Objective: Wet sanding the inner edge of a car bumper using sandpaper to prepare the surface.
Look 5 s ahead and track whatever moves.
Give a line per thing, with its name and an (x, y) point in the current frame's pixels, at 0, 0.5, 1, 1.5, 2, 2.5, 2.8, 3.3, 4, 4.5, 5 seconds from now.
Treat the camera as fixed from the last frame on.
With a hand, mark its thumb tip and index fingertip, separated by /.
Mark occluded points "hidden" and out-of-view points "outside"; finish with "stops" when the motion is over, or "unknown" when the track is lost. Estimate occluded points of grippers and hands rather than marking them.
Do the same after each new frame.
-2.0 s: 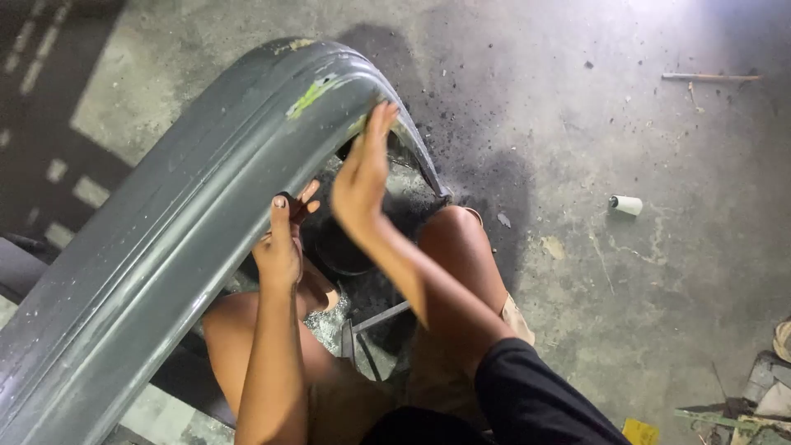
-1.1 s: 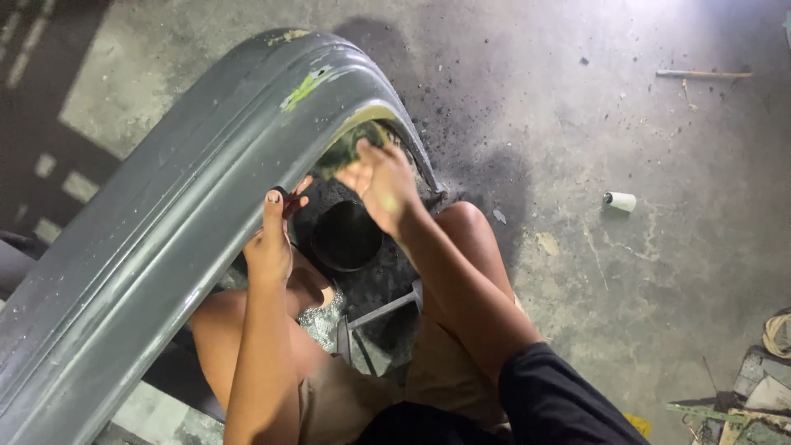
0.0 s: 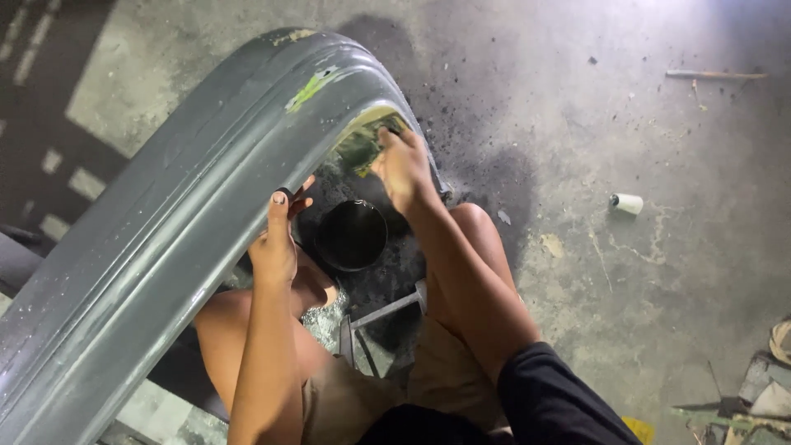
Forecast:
folded dark green sandpaper: (363, 145) (350, 158) (346, 161) (340, 169) (345, 164) (367, 146) (365, 145) (366, 142) (352, 157) (350, 149) (359, 144)
left hand: (285, 190)/(298, 181) (286, 196)/(299, 192) (282, 213)/(283, 207) (283, 205)/(286, 201) (278, 194)/(301, 201) (280, 193)/(299, 201) (278, 191)/(295, 202) (283, 193)/(291, 201) (287, 199)/(287, 199) (282, 192)/(292, 197) (286, 203)/(292, 198)
right hand: (395, 130)/(376, 123) (375, 140)/(368, 139) (349, 143)/(336, 148) (352, 149)/(342, 172) (356, 142)/(331, 166) (391, 116)/(385, 126) (378, 119)/(373, 144) (369, 123)/(372, 155) (362, 132)/(365, 161) (364, 124)/(371, 156) (369, 130)/(365, 153)

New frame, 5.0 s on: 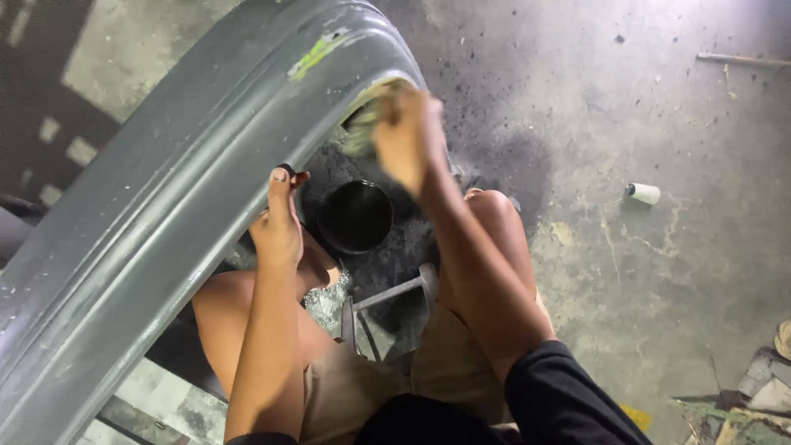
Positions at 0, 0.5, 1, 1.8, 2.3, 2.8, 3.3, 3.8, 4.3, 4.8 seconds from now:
folded dark green sandpaper: (367, 120) (364, 191) (474, 151) (467, 86) (484, 90) (402, 102) (417, 106) (384, 105) (383, 103) (356, 114)
left hand: (288, 182)/(293, 177) (302, 179)/(297, 165) (380, 230)/(369, 225) (357, 181)/(359, 196) (409, 77)/(419, 51) (361, 119)/(357, 82) (337, 81)/outside (337, 81)/outside (336, 70)/outside (339, 74)/outside
right hand: (379, 104)/(374, 130) (361, 169)/(378, 186) (474, 150)/(471, 148) (470, 84)/(470, 92) (484, 90)/(477, 83) (405, 143)/(408, 81) (423, 129)/(433, 90) (384, 128)/(388, 92) (379, 124)/(391, 87) (358, 149)/(347, 109)

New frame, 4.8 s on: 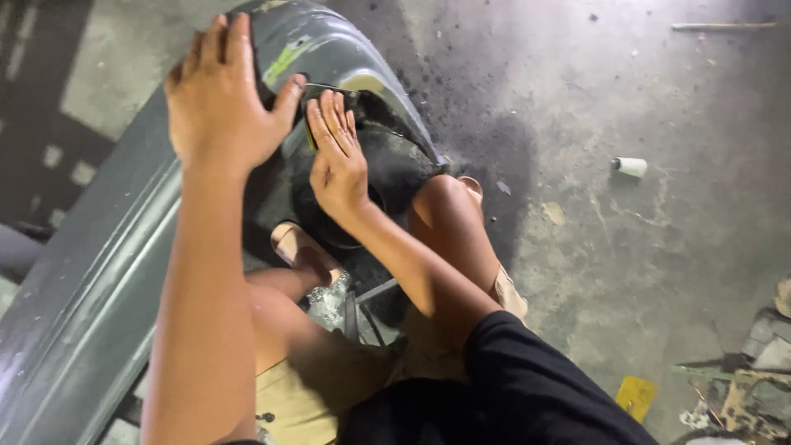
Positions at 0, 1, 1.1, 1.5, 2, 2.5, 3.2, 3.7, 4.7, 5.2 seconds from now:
folded dark green sandpaper: (321, 111) (394, 72) (371, 76) (393, 75) (390, 73) (386, 71) (410, 120) (423, 123) (387, 111) (385, 97)
left hand: (300, 76)/(239, 13) (347, 146)/(336, 129) (359, 130)/(350, 118) (352, 105)/(344, 103) (358, 101)/(350, 93) (360, 111)/(370, 97) (400, 143)/(404, 129) (410, 152)/(421, 121) (344, 122)/(331, 113) (333, 128)/(323, 121)
right hand: (327, 143)/(313, 107) (398, 85)/(397, 68) (373, 89)/(372, 71) (393, 60)/(398, 86) (394, 54)/(384, 75) (380, 115)/(388, 75) (417, 112)/(424, 95) (410, 108)/(416, 108) (382, 113)/(392, 89) (377, 104)/(379, 90)

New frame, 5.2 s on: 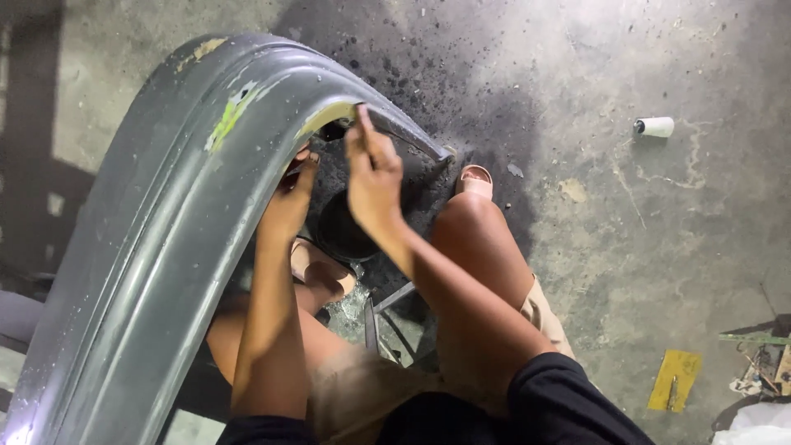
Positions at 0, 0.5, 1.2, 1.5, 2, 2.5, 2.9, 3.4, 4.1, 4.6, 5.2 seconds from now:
left hand: (311, 161)/(300, 153) (322, 154)/(310, 144) (316, 153)/(304, 148) (307, 148)/(292, 149) (300, 147)/(280, 140) (314, 155)/(300, 153) (313, 151)/(299, 151) (308, 140)/(292, 143) (324, 157)/(310, 156) (328, 153)/(311, 146) (325, 153)/(311, 148)
right hand: (352, 134)/(352, 115) (350, 136)/(338, 134) (353, 127)/(346, 153) (341, 142)/(338, 170) (355, 129)/(350, 154) (349, 135)/(342, 159) (354, 134)/(340, 152) (352, 140)/(345, 168) (349, 127)/(337, 154) (361, 123)/(352, 145) (352, 131)/(343, 162)

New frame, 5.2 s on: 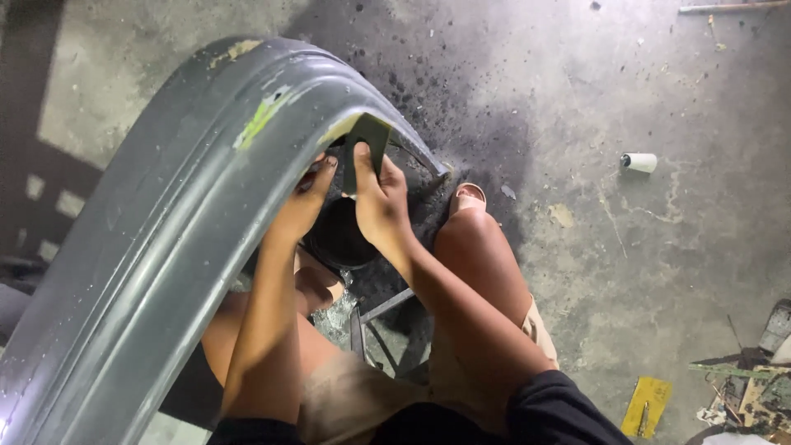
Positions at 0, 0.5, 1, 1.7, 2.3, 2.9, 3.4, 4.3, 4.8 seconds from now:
folded dark green sandpaper: (368, 143) (333, 201) (439, 155) (464, 139) (423, 121) (371, 106) (341, 131) (351, 114) (350, 103)
left hand: (336, 159)/(322, 153) (312, 155)/(302, 150) (372, 197)/(348, 155) (396, 155)/(381, 112) (366, 180)/(340, 134) (295, 200)/(289, 192) (307, 189)/(280, 176) (309, 184)/(297, 169) (313, 193)/(290, 144)
right hand: (368, 140)/(356, 170) (330, 206)/(310, 191) (437, 171)/(428, 152) (467, 148)/(458, 151) (413, 135)/(407, 125) (341, 136)/(363, 86) (336, 160)/(344, 116) (329, 153)/(354, 109) (323, 145)/(338, 111)

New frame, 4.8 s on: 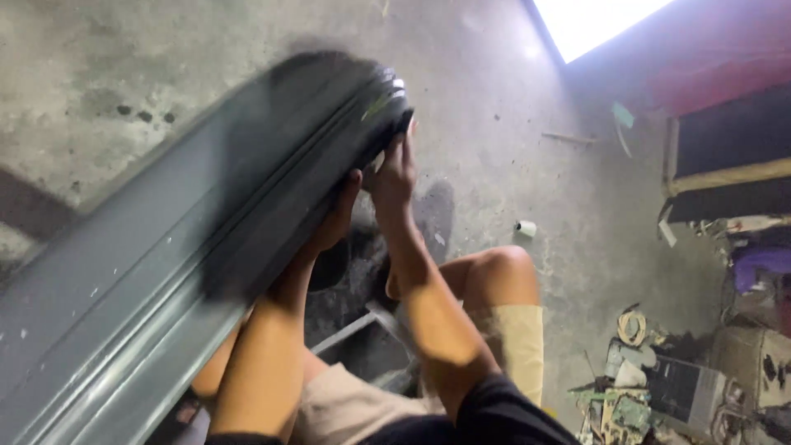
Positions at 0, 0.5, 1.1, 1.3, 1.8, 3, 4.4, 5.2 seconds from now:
folded dark green sandpaper: (403, 126) (398, 150) (403, 206) (407, 195) (425, 163) (401, 162) (376, 162) (375, 164)
left hand: (357, 191)/(345, 147) (348, 191)/(345, 183) (411, 211)/(397, 237) (403, 205)/(398, 223) (418, 188)/(408, 168) (385, 151)/(333, 74) (389, 140)/(344, 67) (390, 134)/(344, 65)
right hand: (367, 155)/(393, 130) (375, 170)/(402, 144) (415, 199)/(407, 196) (424, 186)/(423, 185) (416, 150)/(421, 147) (410, 148)/(392, 160) (386, 146)/(365, 149) (384, 148)/(376, 161)

